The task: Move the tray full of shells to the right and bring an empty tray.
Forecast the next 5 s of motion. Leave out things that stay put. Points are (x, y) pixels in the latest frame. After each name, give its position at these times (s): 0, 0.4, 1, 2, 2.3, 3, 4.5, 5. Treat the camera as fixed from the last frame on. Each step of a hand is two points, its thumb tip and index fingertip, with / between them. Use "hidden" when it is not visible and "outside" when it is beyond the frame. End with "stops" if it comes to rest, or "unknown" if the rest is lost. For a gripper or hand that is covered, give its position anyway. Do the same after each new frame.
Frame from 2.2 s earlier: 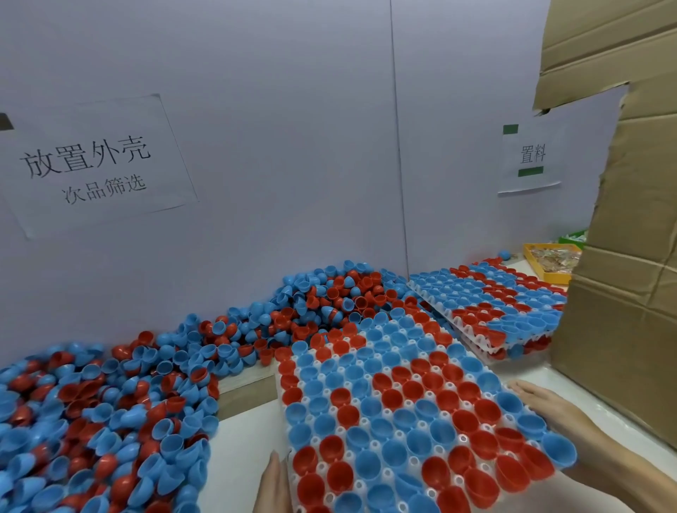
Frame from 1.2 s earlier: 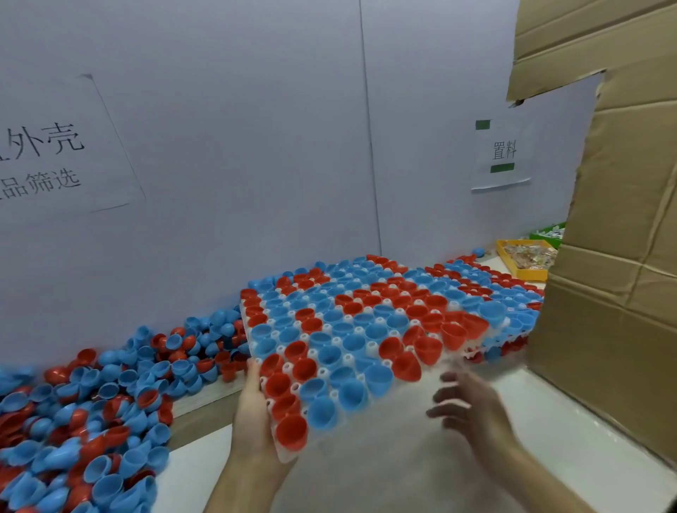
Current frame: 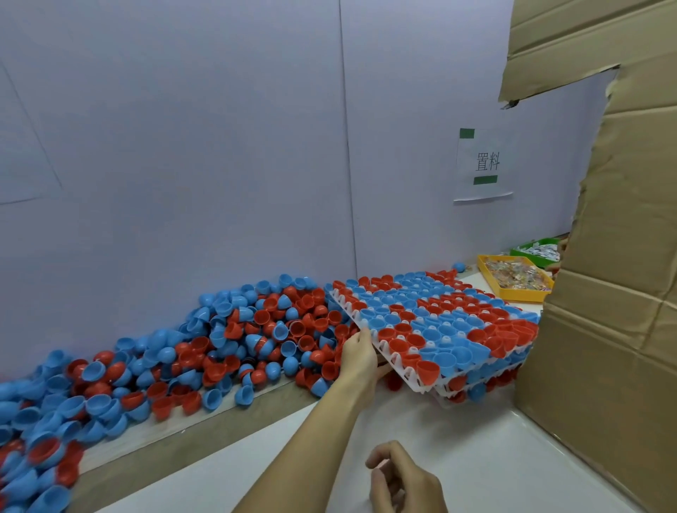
left hand: (366, 322)/(389, 324) (336, 407)/(346, 406) outside unknown
right hand: (374, 475)/(370, 479) (375, 479)/(367, 485) outside unknown

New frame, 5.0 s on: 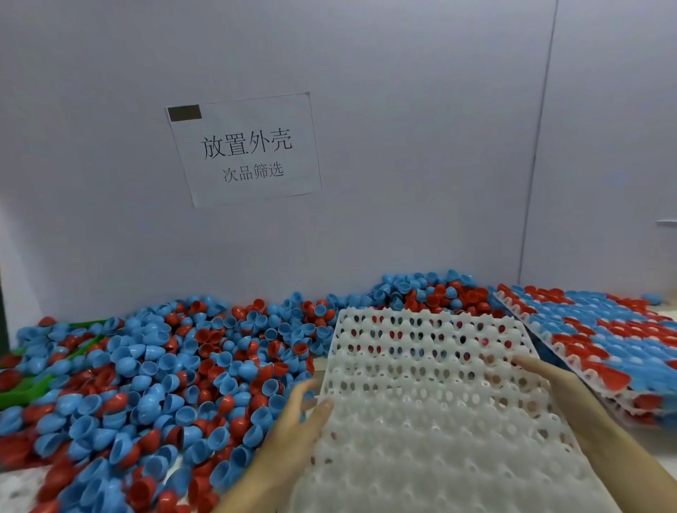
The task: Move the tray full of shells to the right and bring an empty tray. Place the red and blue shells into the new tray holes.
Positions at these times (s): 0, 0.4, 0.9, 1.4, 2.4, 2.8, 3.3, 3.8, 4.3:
white perforated plastic tray: (436, 407) (448, 437) (403, 438) (392, 416) (389, 399) stops
handful of red and blue shells: hidden hidden hidden hidden (288, 331) (272, 326) (275, 334) (295, 345) (301, 346)
pair of red shell halves: hidden hidden hidden hidden hidden hidden (290, 325) (316, 337) (326, 339)
red and blue shell piece: hidden hidden hidden hidden hidden hidden (271, 325) (293, 338) (310, 341)
left hand: (334, 389)/(330, 377) (356, 431)/(346, 413) (344, 416)/(317, 380) (358, 403)/(345, 372) (312, 350)/(305, 325) (282, 312)/(280, 305) (277, 312)/(277, 307) (292, 321)/(287, 305) (308, 324)/(301, 301)
right hand: (500, 360)/(489, 352) (508, 395)/(521, 373) (442, 386)/(453, 365) (395, 369)/(395, 366) (400, 371)/(397, 369) (401, 369)/(397, 368) (398, 367)/(393, 361) (332, 326)/(331, 331) (326, 339)/(319, 341)

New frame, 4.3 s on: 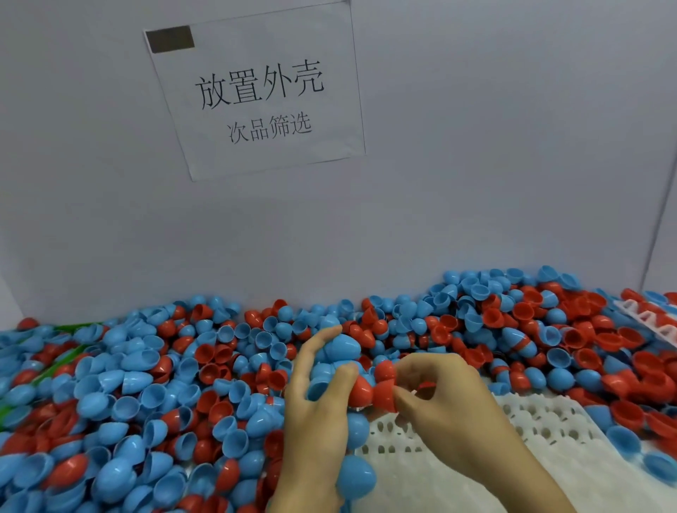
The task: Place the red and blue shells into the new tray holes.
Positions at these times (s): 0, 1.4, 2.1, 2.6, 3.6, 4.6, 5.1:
white perforated plastic tray: (487, 471) (487, 471) outside outside outside outside outside
handful of red and blue shells: (345, 400) (293, 462) (300, 399) (318, 405) (312, 403) (331, 474) outside
pair of red shell halves: (385, 387) (406, 431) (491, 495) outside outside (483, 493) outside
red and blue shell piece: (360, 391) (296, 455) (303, 388) (324, 392) (317, 386) (338, 459) outside
left hand: (355, 360)/(343, 324) (304, 421)/(307, 387) (308, 361)/(304, 323) (325, 362)/(320, 326) (317, 358)/(314, 326) (342, 425)/(338, 385) (352, 509)/(348, 457)
right hand: (384, 384)/(373, 390) (407, 438)/(393, 436) (492, 489)/(460, 479) outside/(469, 505) outside/(521, 498) (492, 491)/(482, 485) outside/(444, 507)

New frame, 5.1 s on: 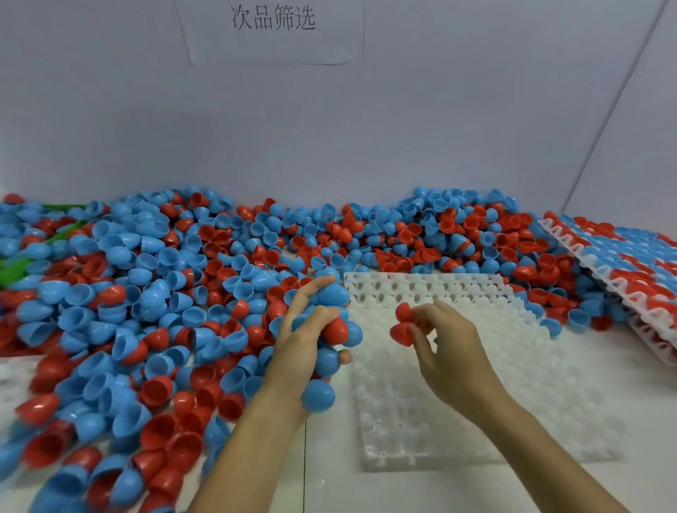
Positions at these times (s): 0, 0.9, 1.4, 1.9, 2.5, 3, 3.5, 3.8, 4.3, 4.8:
handful of red and blue shells: (329, 338) (330, 343) (331, 341) (325, 335) (314, 325) (314, 324) (320, 327) (318, 325) (316, 324) (303, 317)
pair of red shell halves: (403, 325) (384, 428) (380, 423) stops
pair of blue shell halves: hidden hidden (334, 400) (367, 339) (340, 332) (330, 332) (386, 350) (418, 422) (410, 427) (398, 411)
single red shell half: hidden hidden hidden (318, 376) (327, 395) (327, 395) (327, 395) (327, 395) (327, 395) (334, 386)
red and blue shell piece: (335, 331) (337, 335) (342, 336) (329, 330) (322, 329) (323, 334) (330, 332) (327, 329) (324, 327) (305, 320)
left hand: (340, 309)/(341, 277) (340, 311)/(337, 284) (339, 310)/(329, 284) (328, 308)/(316, 281) (311, 304)/(301, 280) (312, 304)/(305, 282) (327, 307)/(312, 281) (325, 307)/(311, 281) (325, 306)/(314, 278) (312, 302)/(301, 273)
right hand: (407, 325)/(397, 318) (375, 413)/(374, 400) (319, 418)/(330, 387) (379, 323)/(358, 332) (338, 320)/(333, 311) (345, 327)/(323, 318) (388, 345)/(373, 333) (405, 416)/(399, 398) (396, 416)/(391, 405) (324, 376)/(330, 354)

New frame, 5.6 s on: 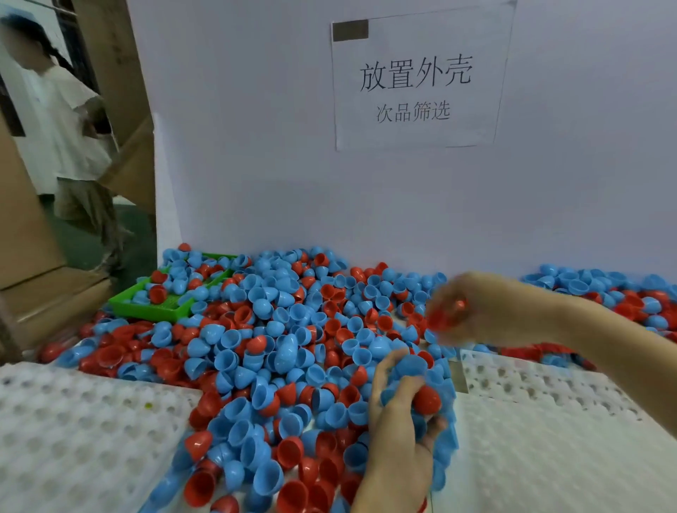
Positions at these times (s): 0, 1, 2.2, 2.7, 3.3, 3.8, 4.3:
handful of red and blue shells: (417, 393) (440, 404) (433, 399) (434, 402) (438, 404) (447, 406) (452, 408)
red and blue shell piece: (426, 401) (457, 417) (478, 399) (542, 322) hidden hidden hidden
pair of blue shell halves: hidden hidden hidden hidden hidden (453, 376) (472, 377)
left hand: (426, 375)/(409, 348) (447, 384)/(438, 347) (454, 385)/(436, 350) (458, 390)/(438, 351) (466, 400)/(453, 357) (476, 396)/(450, 344) (485, 396)/(455, 358)
right hand: (440, 346)/(419, 320) (451, 389)/(446, 395) (476, 407)/(457, 371) (539, 331)/(537, 326) (347, 243)/(360, 232) (461, 386)/(453, 370) (473, 374)/(472, 364)

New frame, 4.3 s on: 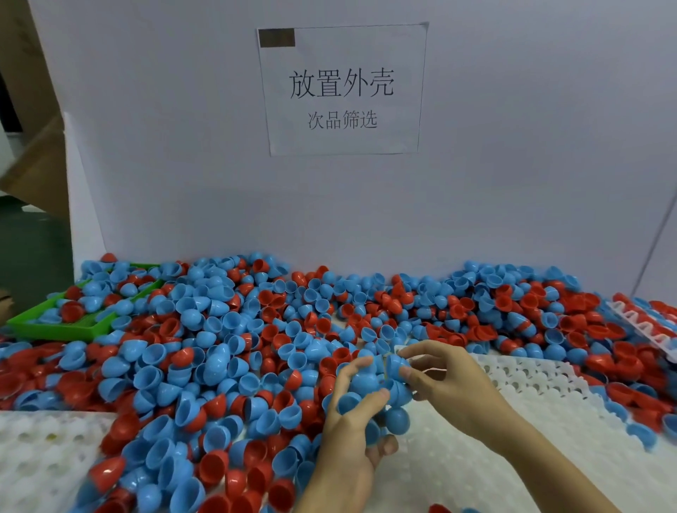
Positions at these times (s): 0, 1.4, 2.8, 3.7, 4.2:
pair of blue shell halves: (394, 370) (392, 372) (429, 357) (484, 392) (521, 470)
left hand: (402, 387)/(378, 354) (384, 374)/(377, 367) (388, 382)/(375, 364) (383, 381)/(370, 367) (388, 385)/(376, 368)
right hand: (396, 367)/(395, 358) (399, 369)/(406, 360) (422, 347)/(413, 348) (493, 388)/(468, 384) (519, 474)/(504, 455)

